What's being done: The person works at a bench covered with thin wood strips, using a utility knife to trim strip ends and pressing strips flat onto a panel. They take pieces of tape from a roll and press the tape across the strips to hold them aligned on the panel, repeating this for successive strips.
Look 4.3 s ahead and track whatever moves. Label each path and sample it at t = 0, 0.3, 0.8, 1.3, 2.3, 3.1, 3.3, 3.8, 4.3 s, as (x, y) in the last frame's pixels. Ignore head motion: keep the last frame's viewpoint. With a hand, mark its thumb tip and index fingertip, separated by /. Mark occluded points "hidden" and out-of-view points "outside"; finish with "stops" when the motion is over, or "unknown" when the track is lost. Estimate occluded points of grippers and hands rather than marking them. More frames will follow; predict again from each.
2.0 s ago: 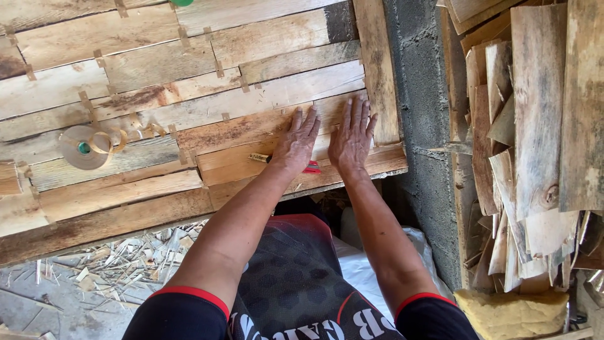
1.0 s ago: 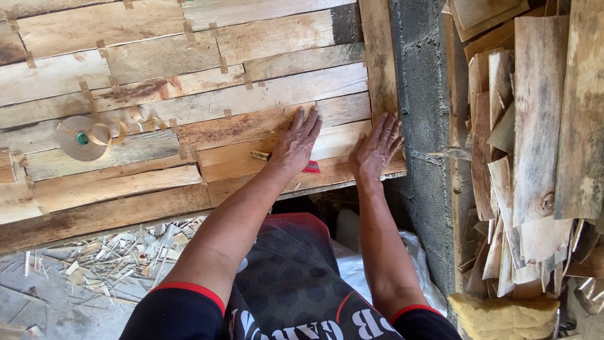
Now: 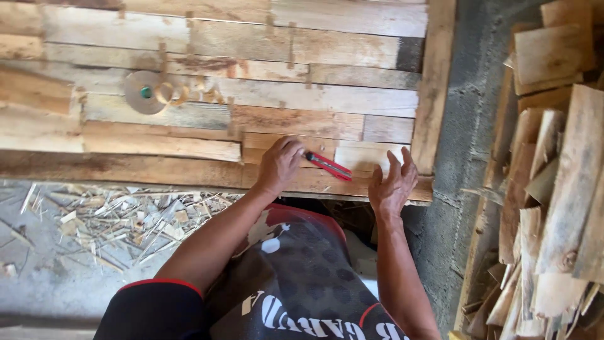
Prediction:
small piece of brown tape: hidden hidden hidden (203, 92) (207, 106) (217, 111) (215, 113) (267, 105) (304, 158)
left hand: (302, 149)/(301, 144) (217, 136)/(214, 141) (211, 106)/(199, 97) (201, 95)/(199, 97) (204, 109)/(201, 97) (213, 113)/(211, 106) (211, 111)/(210, 105) (249, 50)/(249, 34) outside
right hand: (377, 168)/(390, 152) (326, 169)/(328, 155) (302, 165)/(305, 149) (282, 166)/(287, 151) (212, 106)/(212, 108) (219, 114)/(222, 109) (227, 117)/(225, 117) (276, 109)/(272, 109) (309, 163)/(310, 162)

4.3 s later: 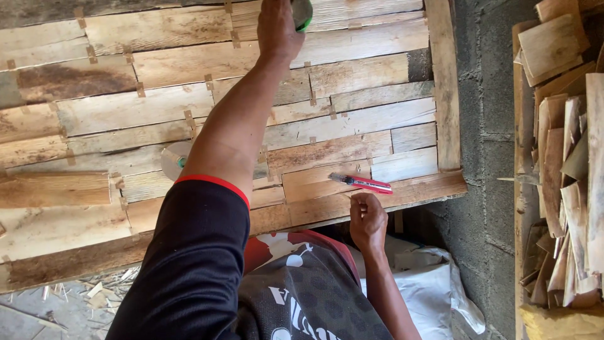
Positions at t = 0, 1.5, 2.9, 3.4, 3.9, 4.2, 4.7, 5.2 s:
green cup with sponge: (301, 13) (291, 139) (288, 134) stops
small piece of brown tape: (348, 196) (309, 141) (295, 136) (290, 133) (296, 149) (349, 171) (405, 170) (390, 160)
left hand: (302, 34)/outside (292, 161)/(269, 114) (291, 134)/(274, 117) (287, 132)/(269, 122) (293, 147)/(277, 134) (346, 169)/(335, 157) (378, 168)/(384, 162) (378, 176)/(379, 168)
right hand: (354, 200)/(355, 199) (317, 142)/(316, 142) (299, 138)/(311, 127) (297, 158)/(291, 131) (307, 159)/(321, 140) (356, 171)/(354, 172) (410, 170)/(409, 168) (399, 159)/(397, 159)

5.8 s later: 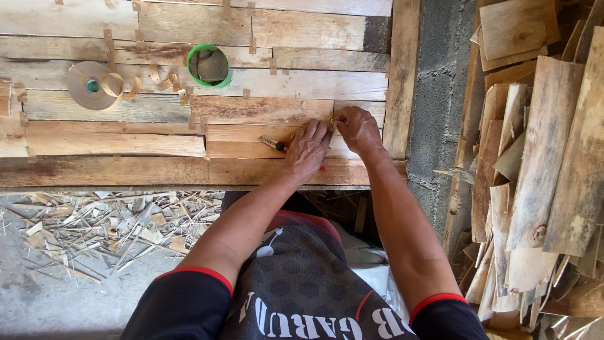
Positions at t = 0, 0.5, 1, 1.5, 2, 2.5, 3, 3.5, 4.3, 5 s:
small piece of brown tape: (331, 126) (331, 122) (332, 124) (333, 125) (321, 120) stops
small piece of brown tape: hidden hidden hidden hidden (176, 98) (162, 84) (189, 141) (190, 96) (200, 75) (188, 69)
left hand: (323, 146)/(330, 125) (318, 147)/(328, 128) (322, 151)/(329, 127) (314, 143)/(324, 129) (196, 121)/(193, 115) (173, 97)/(172, 93) (185, 142)/(186, 135) (181, 100)/(179, 92) (199, 65)/(177, 56) (175, 60)/(154, 42)
right hand: (338, 123)/(341, 121) (336, 118)/(344, 116) (331, 120)/(345, 117) (336, 134)/(342, 115) (340, 121)/(344, 115) (306, 131)/(311, 127) (198, 133)/(194, 133) (202, 98)/(205, 94) (208, 74)/(217, 64) (205, 72)/(212, 67)

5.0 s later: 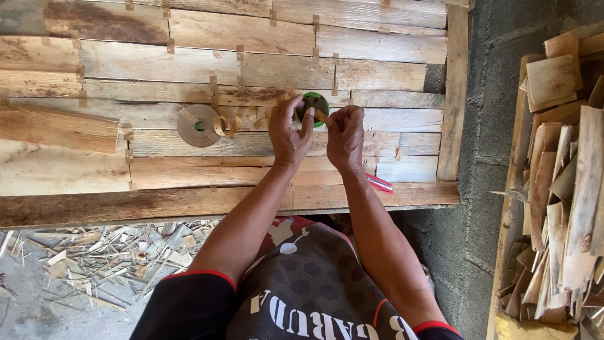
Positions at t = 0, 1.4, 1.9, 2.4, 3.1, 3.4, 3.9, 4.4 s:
small piece of brown tape: (322, 116) (326, 125) (390, 163) (449, 156) (433, 137) (436, 134) (433, 137) (432, 137)
left hand: (310, 108)/(298, 94) (328, 132)/(323, 116) (386, 170)/(387, 154) (408, 161)/(418, 149) (421, 170)/(427, 142) stops
right hand: (329, 117)/(339, 115) (334, 140)/(333, 119) (394, 172)/(393, 161) (446, 158)/(447, 157) (433, 139)/(436, 139) stops

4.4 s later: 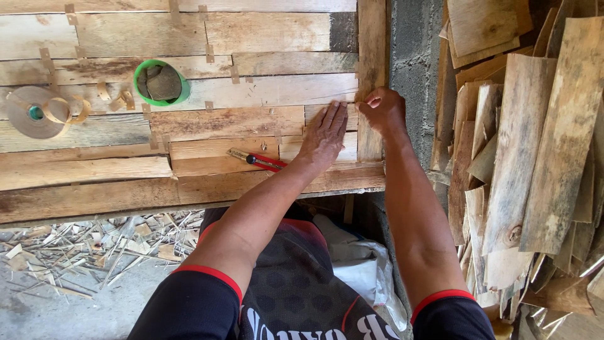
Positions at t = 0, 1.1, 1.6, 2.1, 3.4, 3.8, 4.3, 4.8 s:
left hand: (342, 143)/(346, 110) (347, 147)/(355, 117) (339, 142)/(355, 124) (346, 145)/(360, 116) (354, 152)/(361, 120) (355, 154)/(361, 123) (356, 158)/(362, 125) (356, 162)/(360, 126)
right hand: (357, 106)/(367, 105) (351, 99)/(370, 100) (351, 100)/(372, 101) (352, 101)/(371, 100) (351, 100)/(372, 99) (356, 93)/(373, 101) (351, 101)/(375, 104) (359, 108)/(375, 104)

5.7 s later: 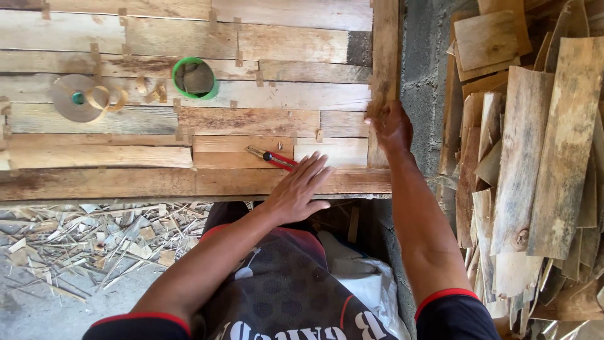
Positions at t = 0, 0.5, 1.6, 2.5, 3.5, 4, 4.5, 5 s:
small piece of brown tape: hidden (157, 87) (166, 94) (176, 114) (219, 85) (221, 86) (228, 89) (212, 85)
left hand: (329, 207)/(329, 165) (206, 233)/(200, 224) (135, 242)/(152, 244) (156, 119)/(157, 117) (207, 78)/(196, 79) (214, 80)/(202, 80) (197, 78)/(184, 79) (195, 76)/(182, 62)
right hand: (365, 122)/(386, 110) (381, 124)/(392, 113) (165, 112)/(152, 99) (174, 114)/(171, 107) (212, 85)/(224, 82) (213, 89)/(227, 92) (229, 95)/(239, 96) (209, 84)/(222, 77)

